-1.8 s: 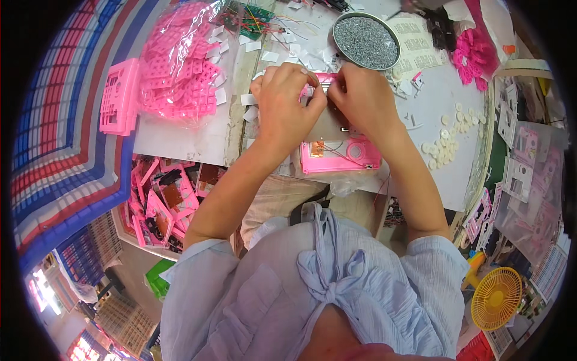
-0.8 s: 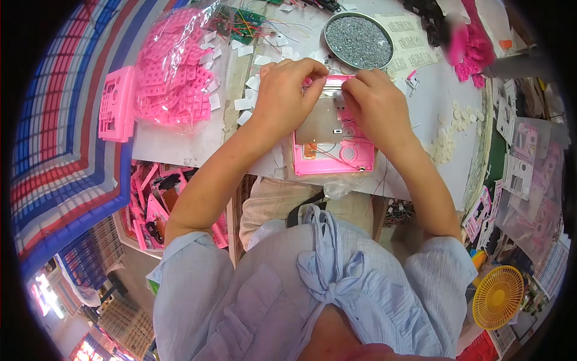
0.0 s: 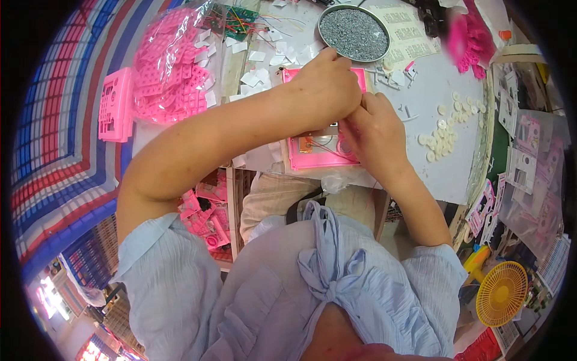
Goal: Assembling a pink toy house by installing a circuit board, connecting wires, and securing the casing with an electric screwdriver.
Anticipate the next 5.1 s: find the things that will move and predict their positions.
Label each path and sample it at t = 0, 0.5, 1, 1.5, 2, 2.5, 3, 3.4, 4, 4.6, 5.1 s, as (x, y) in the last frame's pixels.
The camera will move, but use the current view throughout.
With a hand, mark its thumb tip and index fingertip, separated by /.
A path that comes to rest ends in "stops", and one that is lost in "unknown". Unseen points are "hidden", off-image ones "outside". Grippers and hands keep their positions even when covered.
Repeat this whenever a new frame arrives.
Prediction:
black plastic mechanism: hidden hidden hidden hidden hidden hidden hidden hidden hidden outside (358, 165)
left hand: (332, 100)/(332, 95) (325, 78)/(324, 72) (331, 86)/(327, 81) (334, 86)/(330, 79) (332, 77)/(333, 70) (288, 67)/(279, 62) (304, 77)/(310, 70) (311, 75)/(307, 60) (317, 90)/(318, 83) (306, 93)/(307, 85) (293, 88)/(290, 82)
right hand: (346, 120)/(348, 112) (349, 105)/(353, 98) (352, 111)/(344, 100) (362, 113)/(346, 105) (357, 119)/(340, 103) (354, 115)/(342, 97) (326, 60)/(315, 55) (325, 74)/(320, 66) (344, 75)/(328, 47) outside (318, 80)/(308, 71)

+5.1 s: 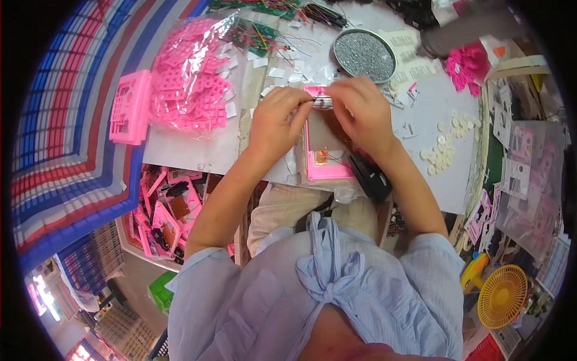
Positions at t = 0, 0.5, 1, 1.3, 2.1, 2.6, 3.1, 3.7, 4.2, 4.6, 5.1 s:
black plastic mechanism: (370, 177) (370, 209) hidden hidden hidden hidden hidden hidden hidden hidden hidden
black plastic mechanism: hidden hidden hidden hidden hidden hidden (423, 52) (322, 150) (335, 140) (341, 127) (344, 121)
left hand: (309, 106)/(307, 100) (315, 106)/(313, 99) (290, 97)/(290, 92) (273, 86)/(273, 81) (287, 85)/(290, 78) (299, 102)/(300, 99) (321, 112)/(321, 108) (315, 104)/(313, 99) (317, 104)/(315, 99) (319, 107)/(317, 102) (321, 110)/(321, 103)
right hand: (333, 99)/(326, 91) (334, 119)/(330, 100) (377, 222)/(376, 219) (364, 217)/(362, 217) (337, 215)/(334, 210) (426, 193)/(425, 175) (429, 57)/(438, 50) (349, 153)/(347, 115) (362, 142)/(359, 126) (358, 118)/(354, 95) (358, 136)/(355, 103)

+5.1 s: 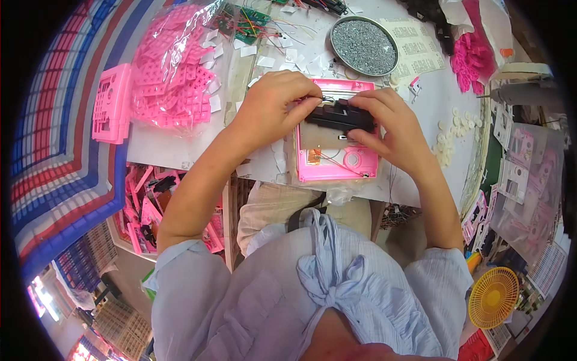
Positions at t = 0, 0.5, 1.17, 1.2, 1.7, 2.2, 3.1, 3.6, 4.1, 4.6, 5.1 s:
black plastic mechanism: (340, 117) (330, 122) (327, 129) (327, 128) (329, 126) (339, 119) (339, 119) (334, 122) (328, 126) (323, 129) (336, 111)
gray electric screwdriver: (529, 94) (529, 94) (529, 94) (529, 94) (529, 94) (482, 34) (500, 166) (487, 146) (453, 122) (435, 146) (478, 11)
left hand: (314, 104)/(314, 96) (314, 114)/(313, 108) (320, 114)/(313, 107) (320, 115)/(313, 107) (321, 112)/(316, 103) (361, 51)/(357, 46) (346, 136)/(350, 130) (333, 139)/(330, 117) (322, 144)/(319, 116) (322, 147)/(318, 122) (323, 139)/(306, 95)
right hand: (353, 133)/(352, 98) (343, 138)/(336, 105) (349, 138)/(333, 116) (348, 139)/(334, 116) (349, 144)/(335, 118) (508, 47)/(502, 30) (480, 169)/(479, 85) (433, 147)/(429, 93) (359, 110)/(358, 71) (328, 130)/(339, 112) (357, 127)/(348, 97)

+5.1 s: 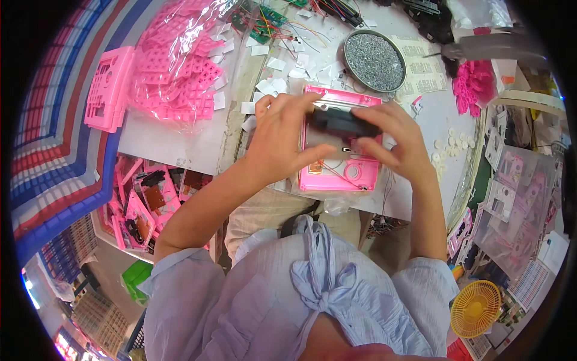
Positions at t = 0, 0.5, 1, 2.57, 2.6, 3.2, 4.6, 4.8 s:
black plastic mechanism: (343, 123) (341, 103) (337, 102) (337, 102) (354, 104) (346, 104) hidden hidden
gray electric screwdriver: (496, 47) (496, 47) (513, 108) (508, 142) (505, 134) (452, 64) (509, 77) (509, 77)
left hand: (326, 148)/(315, 103) (330, 143)/(327, 103) (337, 91)/(330, 73) (363, 118)/(362, 104) (362, 115)/(360, 99) (346, 116)/(356, 96) (335, 194)/(344, 163) (335, 195)/(345, 162)
right hand: (361, 141)/(357, 110) (361, 103)/(369, 88) (405, 98)/(426, 76) (454, 109)/(461, 78) (449, 99)/(453, 73) (370, 71)/(373, 51) (361, 141)/(363, 136) (372, 162)/(371, 151)

